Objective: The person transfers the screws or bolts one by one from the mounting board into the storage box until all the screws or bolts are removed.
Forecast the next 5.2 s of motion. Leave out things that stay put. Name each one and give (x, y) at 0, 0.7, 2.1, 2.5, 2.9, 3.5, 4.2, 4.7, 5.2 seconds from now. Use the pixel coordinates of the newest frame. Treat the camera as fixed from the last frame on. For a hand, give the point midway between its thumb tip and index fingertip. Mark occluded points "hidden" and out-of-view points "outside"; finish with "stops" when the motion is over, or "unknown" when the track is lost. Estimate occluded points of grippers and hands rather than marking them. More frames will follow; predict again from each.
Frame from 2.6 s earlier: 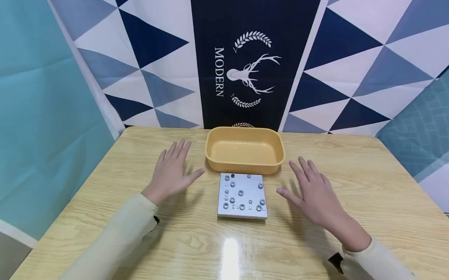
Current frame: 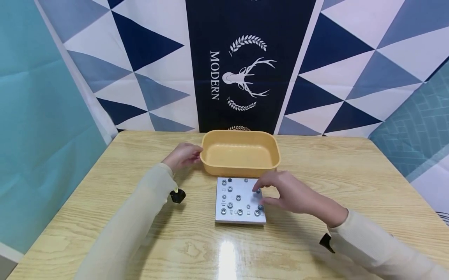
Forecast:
large silver socket-head bolt: (257, 212) (257, 212) hidden hidden (258, 213) (258, 211) (259, 203) (259, 190) (259, 179)
right hand: (264, 197) (264, 213) (265, 218) (264, 217) (264, 215) (265, 211) (265, 201) (266, 187) (268, 178)

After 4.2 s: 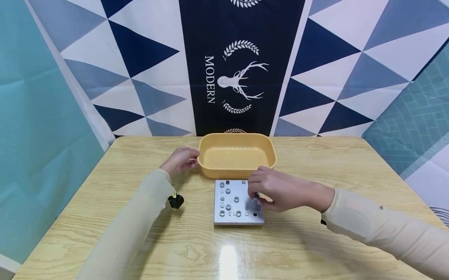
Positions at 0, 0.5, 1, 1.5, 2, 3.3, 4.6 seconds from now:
large silver socket-head bolt: (255, 201) (255, 189) (255, 178) (256, 167) (254, 161) hidden (216, 151)
right hand: (262, 200) (263, 186) (264, 177) (264, 166) (262, 159) (250, 148) (247, 152)

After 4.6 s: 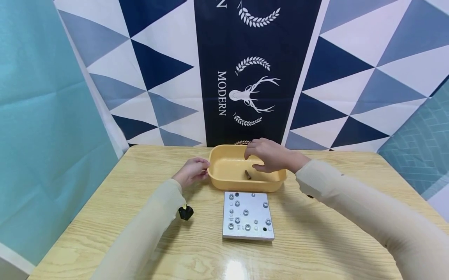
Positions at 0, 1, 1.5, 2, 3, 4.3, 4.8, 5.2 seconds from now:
right hand: (257, 163) (260, 184) (262, 194) (262, 205) (260, 222) (262, 221) stops

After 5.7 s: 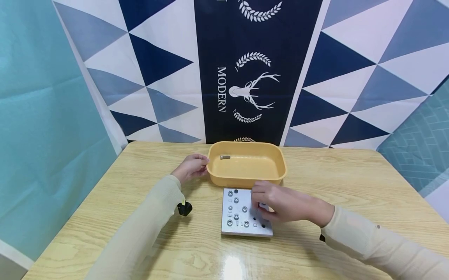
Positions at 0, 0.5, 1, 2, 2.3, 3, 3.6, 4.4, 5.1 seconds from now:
small silver socket-head bolt: (255, 210) (256, 197) (255, 184) (252, 170) (250, 166) (247, 161) (245, 152) (242, 166) (242, 166)
right hand: (264, 210) (264, 197) (263, 185) (261, 169) (258, 164) (254, 159) (253, 150) (250, 161) (254, 176)

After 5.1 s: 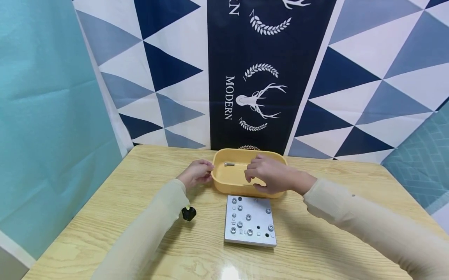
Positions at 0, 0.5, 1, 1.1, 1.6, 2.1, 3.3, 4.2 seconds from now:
right hand: (259, 183) (261, 196) (256, 212) (256, 214) (255, 220) stops

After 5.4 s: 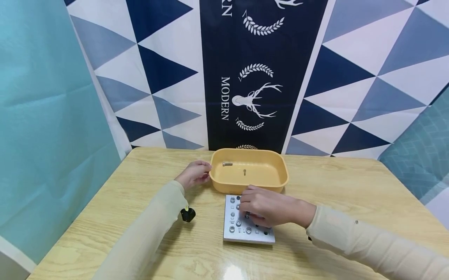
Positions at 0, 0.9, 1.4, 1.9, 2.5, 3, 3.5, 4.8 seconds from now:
large silver socket-head bolt: (247, 215) (247, 214) (248, 205) (247, 195) (249, 181) (249, 173) (250, 165) hidden
right hand: (254, 215) (254, 214) (254, 206) (254, 196) (256, 182) (256, 173) (256, 164) (257, 170)

